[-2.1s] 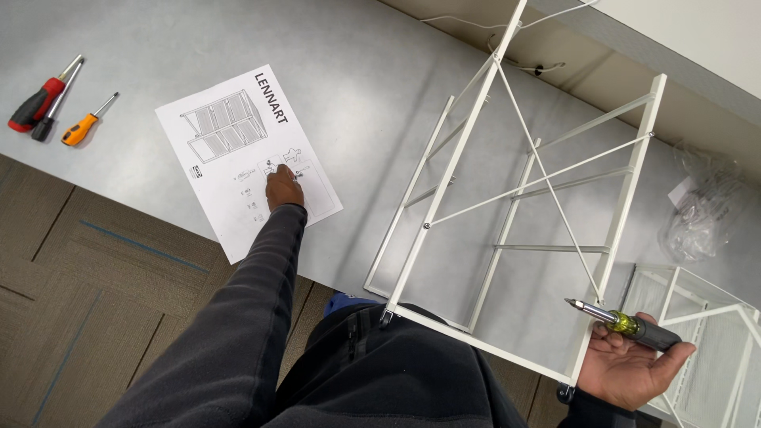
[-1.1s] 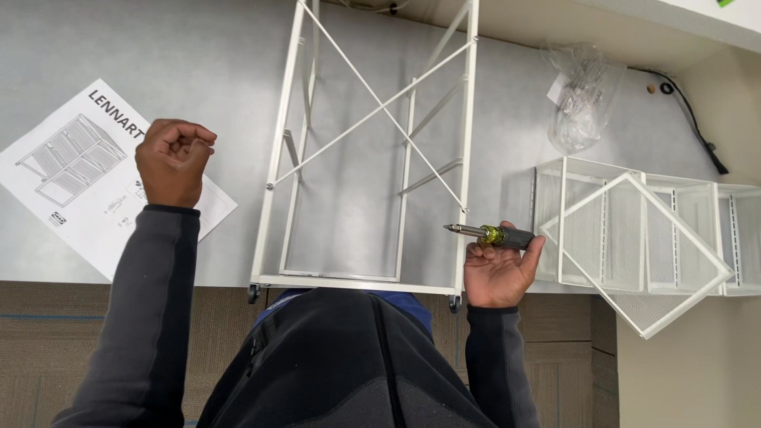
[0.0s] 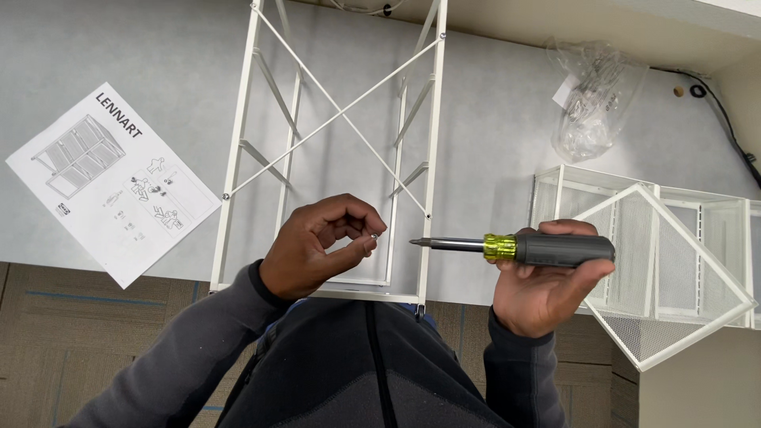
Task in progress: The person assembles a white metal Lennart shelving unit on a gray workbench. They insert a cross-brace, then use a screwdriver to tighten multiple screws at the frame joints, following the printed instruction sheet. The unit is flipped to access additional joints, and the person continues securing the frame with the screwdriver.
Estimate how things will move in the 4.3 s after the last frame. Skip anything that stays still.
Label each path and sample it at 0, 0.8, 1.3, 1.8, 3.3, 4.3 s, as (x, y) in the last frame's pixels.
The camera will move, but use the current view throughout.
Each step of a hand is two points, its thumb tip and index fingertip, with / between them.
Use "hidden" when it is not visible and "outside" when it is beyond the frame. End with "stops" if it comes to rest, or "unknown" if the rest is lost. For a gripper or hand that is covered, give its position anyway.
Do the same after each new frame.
gray and yellow-green screwdriver: (518, 248) (518, 236) (532, 213) (516, 193) (490, 192) (483, 188)
small metal screw: (375, 235) (414, 227) (429, 213) (434, 207) hidden (428, 216)
left hand: (374, 239)/(380, 228) (411, 232)/(415, 222) (427, 212)/(435, 204) (432, 209)/(443, 200) (465, 211)/(465, 177) (458, 186)/(478, 145)
right hand: (612, 268)/(551, 233) (595, 258)/(548, 224) (614, 231)/(563, 196) (552, 192)/(522, 175) (466, 171)/(495, 175) (458, 188)/(478, 146)

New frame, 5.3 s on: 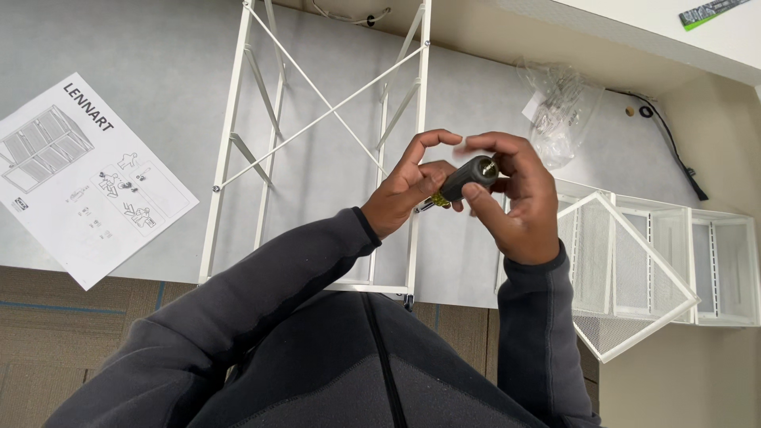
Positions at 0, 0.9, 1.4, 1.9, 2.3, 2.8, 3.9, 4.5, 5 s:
gray and yellow-green screwdriver: (464, 182) (463, 178) (466, 181) (478, 179) (479, 190) (485, 202) (314, 232) (265, 241) (266, 228)
white metal shelving frame: (328, 137) (328, 137) (328, 137) (335, 132) (373, 134) (409, 138) stops
left hand: (445, 175)/(456, 134) (438, 168)/(460, 143) (416, 196)/(427, 161) (261, 229)/(209, 189) (330, 250)/(281, 213) (383, 274)/(377, 246) (162, 195)/(162, 187) (178, 199)/(183, 191) (227, 217)/(240, 202)
right hand: (457, 182)/(472, 143) (459, 189)/(470, 148) (444, 179)/(457, 159) (480, 171)/(487, 153) (487, 181)/(488, 154) (496, 194)/(497, 168) (308, 231)/(331, 214) (261, 241)/(285, 227) (265, 227)/(286, 216)

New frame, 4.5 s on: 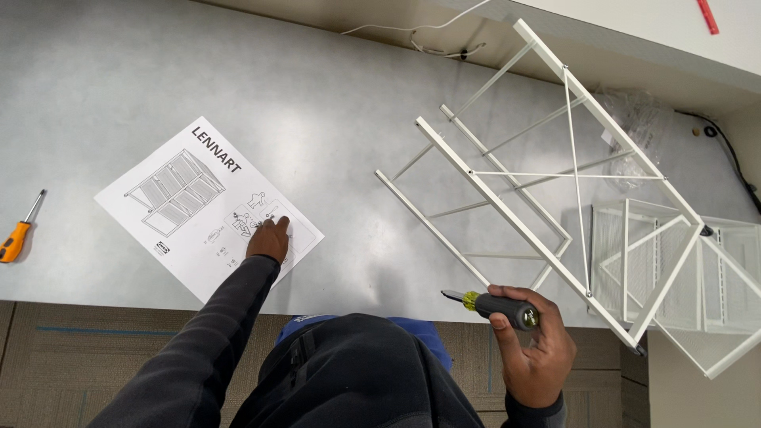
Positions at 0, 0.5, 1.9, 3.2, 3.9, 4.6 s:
gray and yellow-green screwdriver: (493, 308) (473, 290) (522, 258) (588, 163) (549, 152) (532, 141)
small metal screw: hidden (352, 250) hidden (468, 170) stops
left hand: (280, 234)/(283, 226) (334, 252)/(345, 237) (362, 243)/(365, 241) (462, 172)/(472, 165) (454, 173)/(470, 159) (458, 170)/(463, 160)
right hand: (496, 310)/(508, 293) (479, 291)/(489, 278) (533, 262)/(539, 247) (614, 162)/(616, 138) (548, 157)/(546, 126) (534, 140)/(516, 110)

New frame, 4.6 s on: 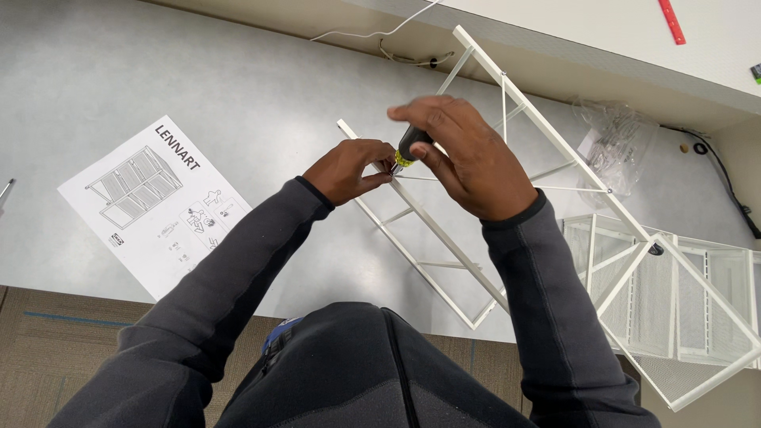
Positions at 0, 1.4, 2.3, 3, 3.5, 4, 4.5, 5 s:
gray and yellow-green screwdriver: (410, 146) (425, 131) (417, 124) (423, 130) (416, 129) (414, 126) (423, 142) (428, 141)
left hand: (389, 176)/(394, 167) (413, 170)/(409, 140) (400, 125)/(421, 118) (406, 136)/(409, 114) (402, 116)/(418, 109) (404, 132)/(418, 105) (408, 121)/(424, 115) (413, 161)/(412, 109)
right hand: (412, 145)/(392, 114) (423, 120)/(416, 82) (425, 119)/(424, 86) (398, 130)/(431, 107) (427, 127)/(428, 85) (409, 135)/(425, 94) (410, 145)/(426, 108) (393, 140)/(418, 98)

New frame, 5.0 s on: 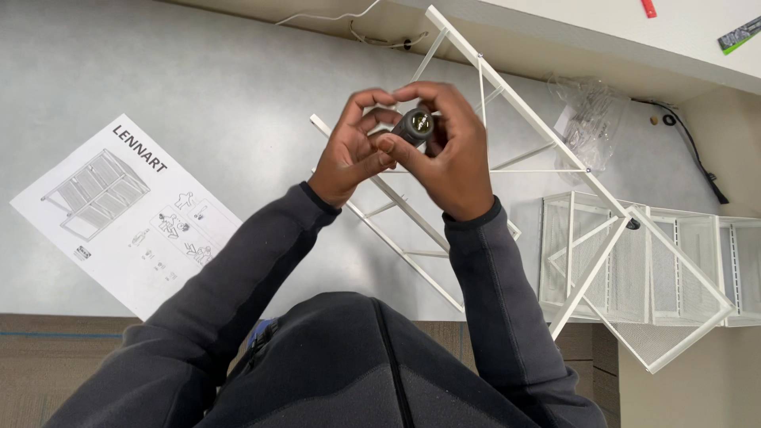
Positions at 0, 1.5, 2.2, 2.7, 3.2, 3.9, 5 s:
gray and yellow-green screwdriver: (408, 133) (396, 131) (404, 140) (411, 138) (485, 126) (492, 54) (476, 50)
white metal shelving frame: (476, 182) (476, 182) (476, 182) (488, 219) (464, 219) (442, 213) (441, 216)
left hand: (393, 154)/(389, 98) (377, 142)/(393, 121) (391, 145)/(411, 138) (390, 136)/(397, 155) (368, 186)/(363, 187) (317, 243)/(320, 247) (389, 151)/(394, 151)
right hand: (372, 134)/(395, 88) (401, 138)/(414, 62) (394, 148)/(416, 106) (401, 145)/(418, 108) (523, 115)/(542, 85) (519, 39)/(539, 16) (491, 37)/(505, 8)

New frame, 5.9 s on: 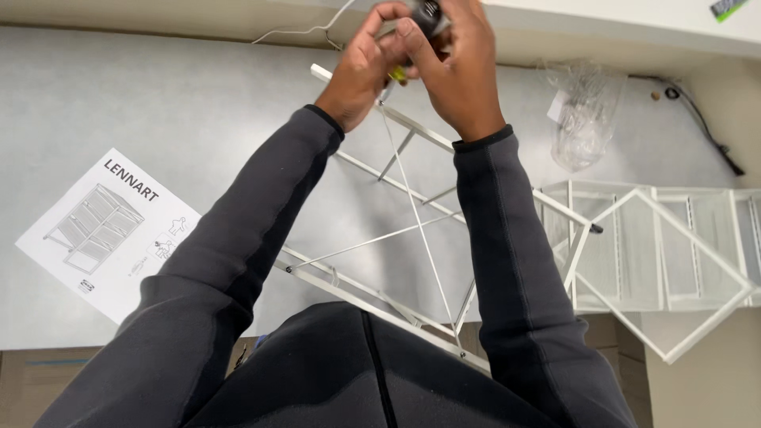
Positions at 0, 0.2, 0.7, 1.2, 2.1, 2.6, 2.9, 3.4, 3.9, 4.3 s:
gray and yellow-green screwdriver: (411, 45) (394, 51) (403, 43) (388, 38) (391, 47) (379, 54) (383, 51) (386, 54) (383, 51) (403, 57)
left hand: (391, 40)/(410, 22) (373, 35)/(397, 2) (391, 50)/(396, 24) (383, 52)/(387, 34) (384, 56)/(387, 59) (358, 59)/(384, 57) (380, 70)/(381, 44) (369, 59)/(381, 79) (371, 69)/(388, 49) (400, 91)/(410, 46)
right hand: (403, 20)/(410, 5) (383, 31)/(424, 51) (385, 38)/(391, 12) (368, 35)/(393, 13) (375, 37)/(391, 16) (359, 54)/(387, 36) (361, 48)/(380, 32) (366, 54)/(377, 36) (358, 46)/(393, 48) (382, 40)/(412, 41)

